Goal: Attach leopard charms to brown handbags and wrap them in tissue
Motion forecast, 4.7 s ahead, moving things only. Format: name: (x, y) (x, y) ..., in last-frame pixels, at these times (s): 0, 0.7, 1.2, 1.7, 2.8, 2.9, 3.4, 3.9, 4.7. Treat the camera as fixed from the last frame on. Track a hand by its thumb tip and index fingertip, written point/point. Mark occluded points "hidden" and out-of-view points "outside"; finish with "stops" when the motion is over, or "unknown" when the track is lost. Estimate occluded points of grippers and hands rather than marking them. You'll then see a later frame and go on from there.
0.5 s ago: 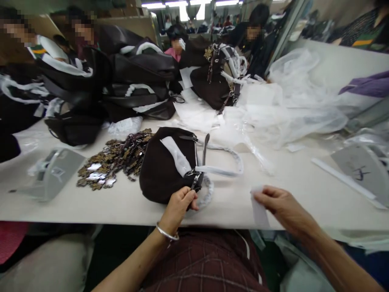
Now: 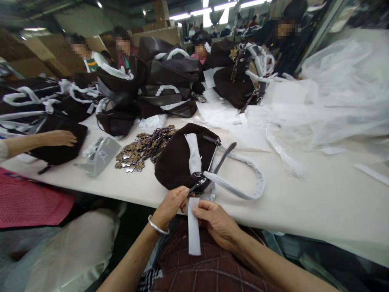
small white tissue strip: (194, 226) (181, 235) (174, 229) (173, 231) (174, 214) (176, 214) (178, 215) (181, 210) (182, 203)
left hand: (190, 187)/(191, 198) (186, 202)/(180, 211) (188, 206)/(182, 210) (189, 214)/(186, 213) (183, 218)/(179, 222) (182, 218)/(179, 221) (182, 220)/(181, 220) (188, 216)/(188, 209) (188, 204)/(188, 205)
right hand: (193, 210)/(190, 210) (190, 216)/(196, 216) (193, 212)/(193, 214) (191, 204)/(192, 208) (192, 198)/(192, 200) (192, 197)/(192, 199) (192, 196)/(194, 203) (190, 199)/(193, 207) (201, 195)/(191, 190)

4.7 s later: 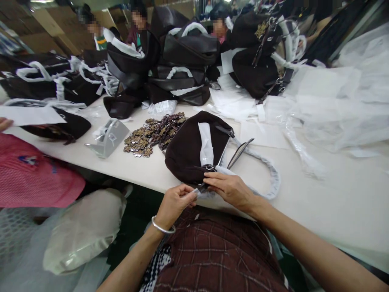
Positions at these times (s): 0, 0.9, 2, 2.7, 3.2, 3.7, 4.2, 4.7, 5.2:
small white tissue strip: (194, 192) (203, 184) (210, 192) (213, 180) (210, 178) (209, 187) (210, 190) stops
left hand: (198, 193)/(197, 194) (208, 185)/(205, 186) (212, 193)/(206, 192) (212, 180)/(209, 183) (211, 177)/(209, 183) (208, 191)/(207, 192) (212, 189)/(211, 191) (208, 196)/(209, 189) (211, 191)/(209, 191)
right hand: (212, 186)/(201, 180) (217, 175)/(208, 170) (212, 188)/(214, 195) (226, 189)/(219, 185) (214, 184)/(210, 178) (217, 187)/(212, 184) (217, 187)/(213, 187) stops

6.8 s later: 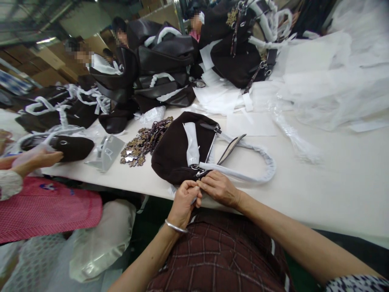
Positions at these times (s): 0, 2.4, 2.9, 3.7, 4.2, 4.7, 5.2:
right hand: (203, 189)/(198, 186) (88, 158)/(88, 161) (91, 173)/(94, 172) (197, 191)/(204, 198) (200, 182)/(208, 189) (202, 190)/(206, 192) (203, 188)/(203, 189)

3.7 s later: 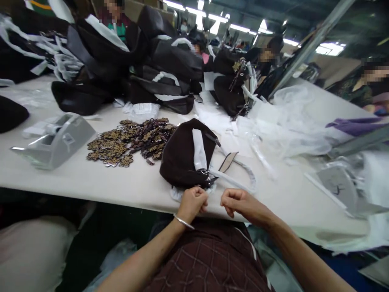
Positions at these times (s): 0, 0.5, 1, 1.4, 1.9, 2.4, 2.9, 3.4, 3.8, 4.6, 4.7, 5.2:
brown handbag: (188, 155) (197, 154) (198, 153) (194, 155) stops
left hand: (207, 195)/(206, 198) (214, 193)/(209, 198) (214, 193)/(209, 200) (212, 198)/(213, 202) (215, 197)/(211, 204) (211, 199)/(210, 204) (207, 201)/(209, 201) (208, 202)/(211, 203) (206, 201)/(208, 203) (206, 195)/(206, 200) stops
right hand: (225, 200)/(226, 207) (213, 191)/(217, 199) (221, 199)/(218, 201) (210, 197)/(210, 199) (217, 198)/(219, 202) (219, 199)/(216, 198) (215, 189)/(206, 193) (213, 192)/(211, 198) (210, 189)/(210, 193) (212, 192)/(213, 196) (214, 195)/(214, 198) (226, 208)/(219, 207)

